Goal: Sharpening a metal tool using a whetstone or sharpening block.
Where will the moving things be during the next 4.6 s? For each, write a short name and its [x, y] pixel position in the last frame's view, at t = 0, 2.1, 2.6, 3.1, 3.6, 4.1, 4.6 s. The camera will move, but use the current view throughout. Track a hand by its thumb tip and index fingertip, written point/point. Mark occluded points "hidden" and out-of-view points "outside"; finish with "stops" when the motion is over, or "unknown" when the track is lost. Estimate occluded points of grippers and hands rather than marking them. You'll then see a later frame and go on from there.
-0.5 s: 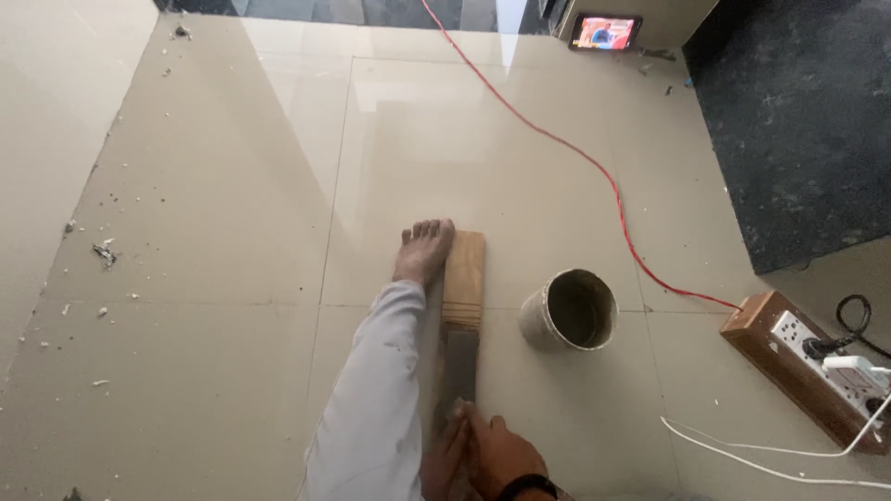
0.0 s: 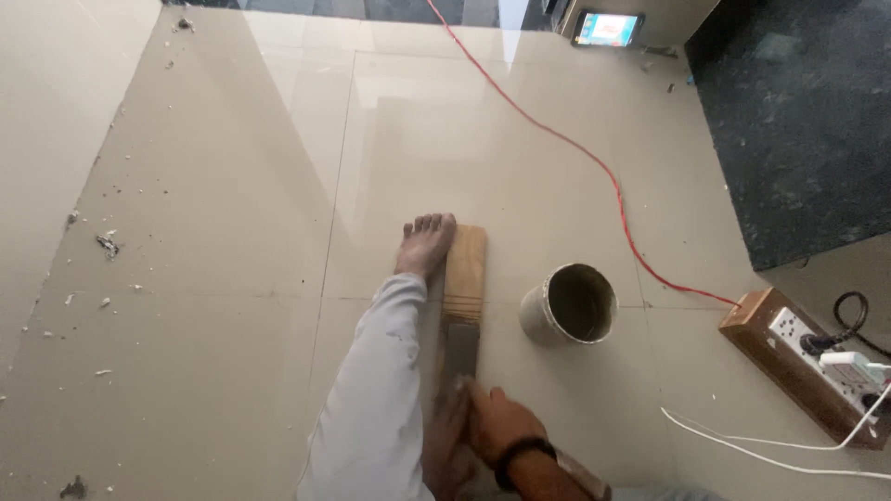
metal chisel with wooden handle: [465, 391] [467, 337] [459, 317] [463, 323] [467, 337] [470, 354] [472, 384]
right hand: [473, 400]/[471, 373] [469, 359]/[473, 346] unknown

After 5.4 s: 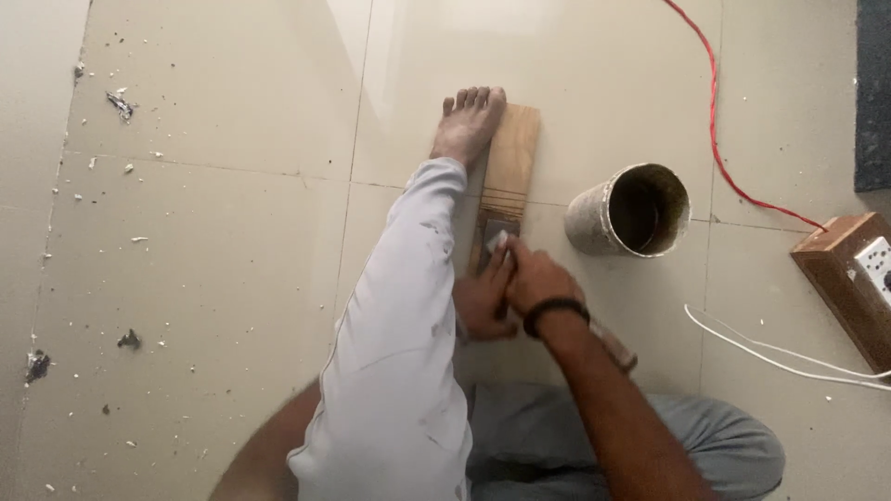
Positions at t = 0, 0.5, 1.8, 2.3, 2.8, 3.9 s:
metal chisel with wooden handle: [500, 246] [495, 235] [503, 319] [509, 295] [513, 258] [523, 301]
right hand: [510, 280]/[510, 258] [506, 275]/[506, 246] [514, 340]/[513, 299] [522, 320]/[525, 287] [531, 296]/[529, 262] [537, 326]/[540, 294]

